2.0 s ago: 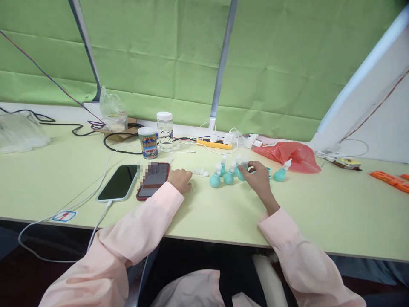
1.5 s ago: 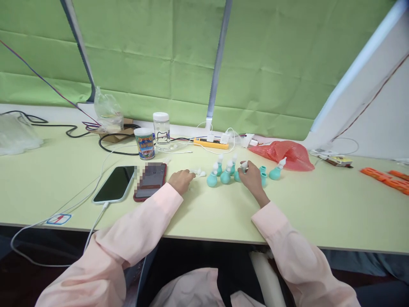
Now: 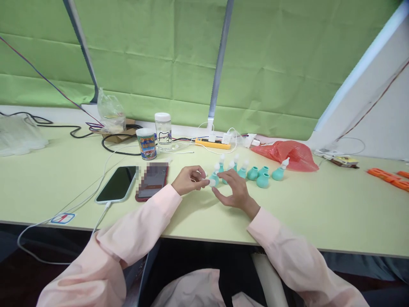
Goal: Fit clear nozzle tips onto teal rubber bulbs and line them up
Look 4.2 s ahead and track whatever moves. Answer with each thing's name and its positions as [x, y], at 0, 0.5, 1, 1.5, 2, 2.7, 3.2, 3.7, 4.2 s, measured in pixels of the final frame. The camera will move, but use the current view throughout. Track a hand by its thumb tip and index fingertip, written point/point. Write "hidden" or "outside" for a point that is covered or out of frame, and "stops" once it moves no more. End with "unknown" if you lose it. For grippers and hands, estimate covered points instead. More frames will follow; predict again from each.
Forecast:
left hand: [210, 182]/[205, 180] [195, 171]/[194, 173] [170, 195]/[177, 186] [187, 185]/[194, 184] [197, 188]/[196, 189] [207, 185]/[208, 181] stops
right hand: [217, 189]/[217, 178] [215, 186]/[213, 180] [215, 186]/[214, 180] [215, 186]/[214, 180] [210, 188]/[209, 183] [213, 183]/[207, 186] [212, 184]/[207, 188] stops

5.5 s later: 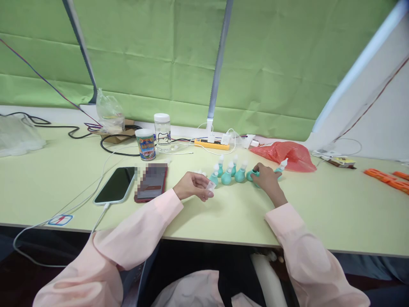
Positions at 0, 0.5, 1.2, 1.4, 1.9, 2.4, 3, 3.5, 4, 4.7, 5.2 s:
teal rubber bulb: [251, 176] [234, 176] [219, 193] [224, 194] [221, 196] [222, 198] [225, 192] [224, 196] stops
clear nozzle base: [211, 186] [208, 185] [212, 183] [215, 188] [212, 189] [212, 187] [218, 180] [216, 185] [213, 185] stops
small white nozzle tip: [209, 183] [207, 182] [210, 181] [212, 184] [209, 187] [210, 183] [215, 176] [213, 181] [210, 182] stops
left hand: [212, 196]/[213, 186] [210, 180]/[207, 178] [211, 187]/[211, 186] [214, 189]/[213, 191] [215, 192]/[211, 195] [212, 188]/[210, 192] [201, 170]/[206, 169] [188, 184]/[190, 181] [204, 178]/[206, 179] [206, 178]/[206, 183] [206, 178]/[208, 180]
right hand: [253, 174]/[255, 170] [240, 176]/[245, 172] [216, 197]/[216, 192] [218, 196]/[221, 194] [218, 199]/[219, 198] [216, 201]/[213, 197] [221, 183]/[214, 189] [220, 190]/[213, 193] [214, 193]/[216, 193] stops

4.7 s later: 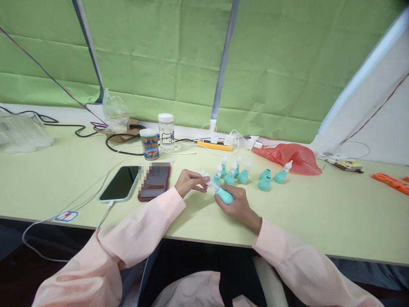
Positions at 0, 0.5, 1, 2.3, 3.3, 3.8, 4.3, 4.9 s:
teal rubber bulb: [226, 196] [226, 195] [224, 198] [240, 190] [235, 189] [232, 186] stops
clear nozzle base: [215, 188] [214, 188] [215, 186] [239, 179] [228, 180] [223, 179] stops
small white nozzle tip: [212, 185] [211, 185] [212, 181] [239, 173] [224, 176] [219, 175] stops
left hand: [210, 179]/[210, 184] [210, 179]/[212, 180] [209, 178]/[214, 179] [197, 182]/[197, 184] [191, 177]/[198, 167] [191, 177]/[196, 177] [195, 190]/[200, 188] [197, 186]/[200, 184]
right hand: [218, 196]/[218, 192] [216, 194]/[217, 194] [217, 190]/[215, 194] [237, 185]/[242, 186] [241, 176]/[247, 167] [230, 188]/[231, 188] [218, 199]/[217, 191] [208, 192]/[206, 192]

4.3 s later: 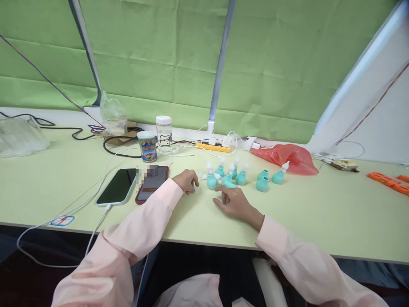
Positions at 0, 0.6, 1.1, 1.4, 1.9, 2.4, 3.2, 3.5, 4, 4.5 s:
small white nozzle tip: hidden [196, 182] [179, 159] [174, 152] [208, 191] [212, 189] [209, 184] stops
left hand: [194, 192]/[198, 189] [196, 188]/[198, 185] [179, 158]/[178, 157] [175, 155]/[174, 152] [210, 189]/[209, 188] [212, 191]/[213, 190] [209, 186]/[209, 185] [209, 186]/[209, 186] [208, 185]/[207, 185] [206, 184]/[204, 183]
right hand: [216, 200]/[215, 192] [206, 193]/[205, 193] [204, 195]/[204, 193] [203, 195]/[202, 194] [209, 194]/[205, 195] [215, 187]/[209, 187] [214, 185]/[209, 182] stops

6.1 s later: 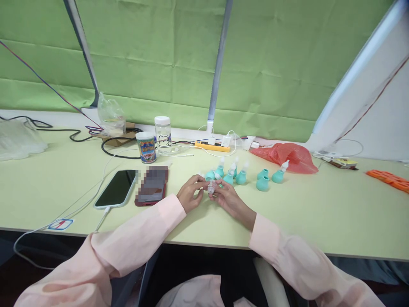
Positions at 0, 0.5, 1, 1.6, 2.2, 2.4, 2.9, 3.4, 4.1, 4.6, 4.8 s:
teal rubber bulb: [262, 183] [262, 183] [262, 183] [262, 183] [262, 183] [259, 183] [216, 187] [198, 187] [196, 189] stops
clear nozzle base: [211, 189] [212, 187] [271, 172] [268, 175] [267, 176] [266, 177] [231, 181] [212, 184] [210, 188] stops
small white nozzle tip: [212, 183] [213, 181] hidden hidden hidden hidden [236, 179] [216, 183] [214, 188] [216, 191] [216, 192]
left hand: [202, 191]/[213, 185] [206, 193]/[214, 179] [204, 191]/[212, 181] [204, 193]/[212, 185] [205, 193]/[213, 185] [204, 194]/[212, 187] [215, 205]/[213, 176] [209, 191]/[206, 185] [210, 195]/[207, 186] stops
right hand: [213, 186]/[215, 184] [216, 182]/[217, 181] [269, 170]/[273, 168] [265, 176]/[266, 175] [264, 176]/[265, 174] [260, 180]/[264, 176] [225, 189]/[235, 184] [214, 187]/[212, 189] [216, 189]/[210, 195] stops

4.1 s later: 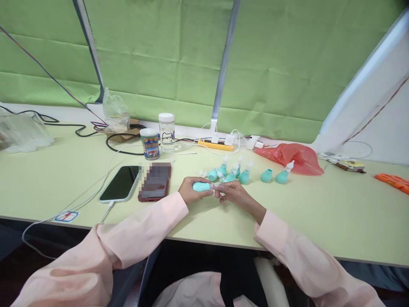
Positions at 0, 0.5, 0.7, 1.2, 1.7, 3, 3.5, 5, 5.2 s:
teal rubber bulb: [201, 187] [202, 189] [201, 188] [204, 189] [204, 189] [208, 197] [207, 191] [223, 195] [222, 196]
clear nozzle base: [215, 186] [214, 188] [213, 188] [217, 192] [215, 192] [220, 197] [219, 185] [225, 182] [224, 182]
small white nozzle tip: [219, 186] [220, 189] [221, 190] [222, 193] hidden hidden [223, 183] [226, 178] [225, 178]
left hand: [214, 193]/[211, 184] [211, 194]/[211, 185] [211, 193]/[210, 185] [215, 198]/[214, 191] [215, 198]/[214, 189] [218, 203]/[215, 195] [216, 195]/[217, 187] [200, 182]/[202, 185] [202, 182]/[202, 178]
right hand: [220, 187]/[215, 193] [219, 188]/[214, 193] [218, 186]/[213, 191] [216, 195]/[219, 193] [216, 192]/[222, 202] [214, 188]/[224, 202] [216, 186]/[219, 191] [223, 183]/[220, 183] [224, 185]/[220, 183]

